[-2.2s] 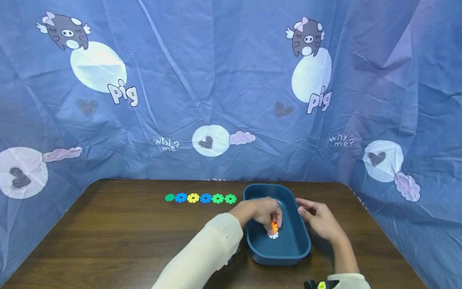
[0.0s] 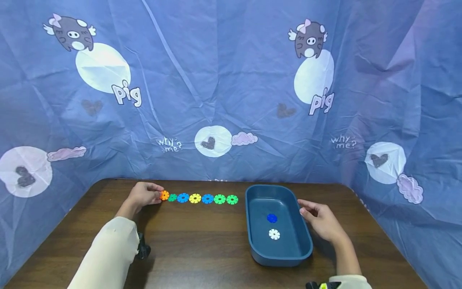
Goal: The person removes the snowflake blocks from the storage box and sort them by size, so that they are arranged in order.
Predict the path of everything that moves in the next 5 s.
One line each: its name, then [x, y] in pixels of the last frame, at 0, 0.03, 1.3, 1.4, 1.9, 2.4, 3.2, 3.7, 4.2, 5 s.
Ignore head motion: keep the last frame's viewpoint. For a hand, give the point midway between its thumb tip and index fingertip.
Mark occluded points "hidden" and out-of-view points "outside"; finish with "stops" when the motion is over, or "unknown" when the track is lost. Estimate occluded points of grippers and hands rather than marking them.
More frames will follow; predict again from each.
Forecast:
white snowflake block: [274, 234] [274, 234] [274, 234] [274, 234] [274, 234] [274, 234] [277, 235] [278, 234] [271, 207] [199, 181]
left hand: [163, 191] [163, 191] [195, 179] [205, 180] [249, 193] [271, 218] [274, 231] [274, 227] [265, 202] [196, 178]

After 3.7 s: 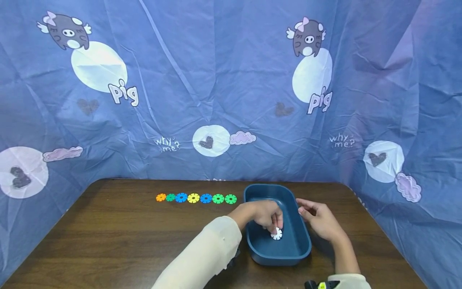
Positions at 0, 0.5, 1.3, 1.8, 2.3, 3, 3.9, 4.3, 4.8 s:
white snowflake block: [276, 234] [269, 207] [197, 181] [161, 186] [151, 195] stops
left hand: [273, 227] [264, 201] [195, 178] [161, 183] [151, 191] [150, 193] [196, 174] [229, 177] [259, 197]

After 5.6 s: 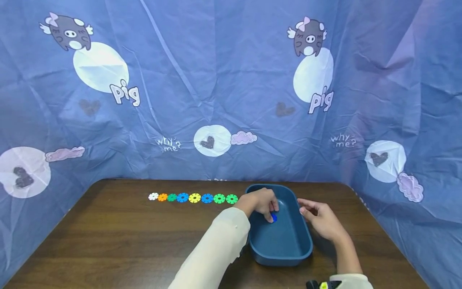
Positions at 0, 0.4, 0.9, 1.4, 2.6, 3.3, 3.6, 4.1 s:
dark blue snowflake block: [274, 217] [274, 217] [275, 208] [250, 184] [157, 182] [142, 194] stops
left hand: [270, 213] [270, 215] [269, 201] [242, 181] [155, 181] [141, 192] stops

